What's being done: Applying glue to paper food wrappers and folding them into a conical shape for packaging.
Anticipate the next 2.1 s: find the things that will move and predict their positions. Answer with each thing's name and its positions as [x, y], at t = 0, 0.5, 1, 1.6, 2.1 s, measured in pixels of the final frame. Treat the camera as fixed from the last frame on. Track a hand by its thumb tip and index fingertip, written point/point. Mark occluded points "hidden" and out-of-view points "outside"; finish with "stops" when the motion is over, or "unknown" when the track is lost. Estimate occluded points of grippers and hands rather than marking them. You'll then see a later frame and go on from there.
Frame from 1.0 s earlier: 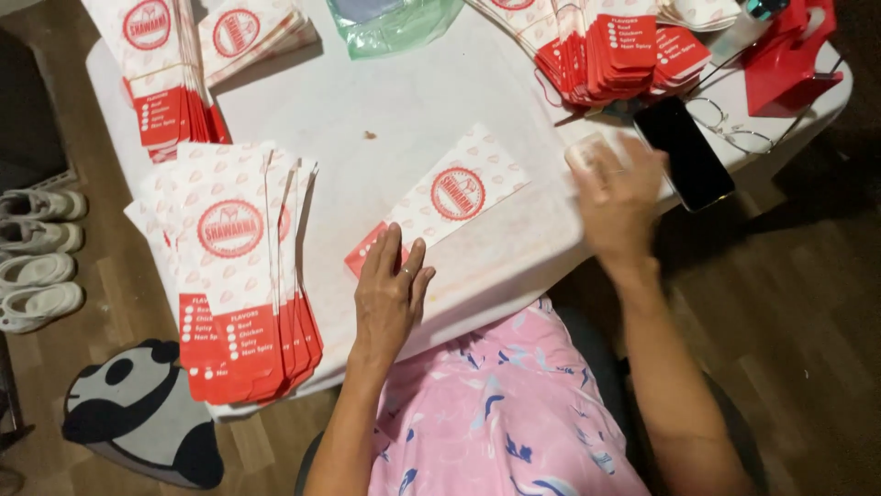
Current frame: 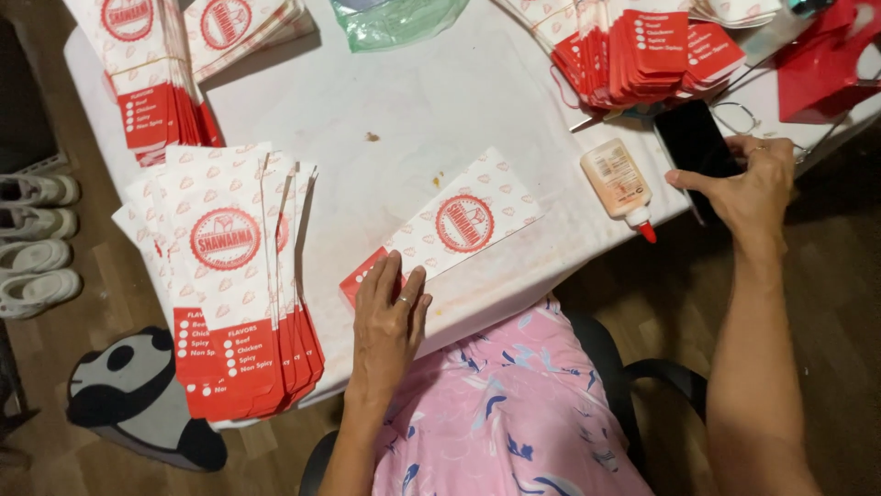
folded red and white shawarma wrapper: [445, 231] [445, 229] [443, 231] [452, 281] hidden
left hand: [423, 294]/[419, 272] [434, 312]/[417, 270] [476, 319]/[424, 252] [420, 337]/[427, 326] [228, 311]/[174, 296]
right hand: [672, 177]/[727, 141] [438, 340]/[422, 261] [426, 304]/[414, 230] [517, 161]/[513, 132] [516, 167]/[513, 145]

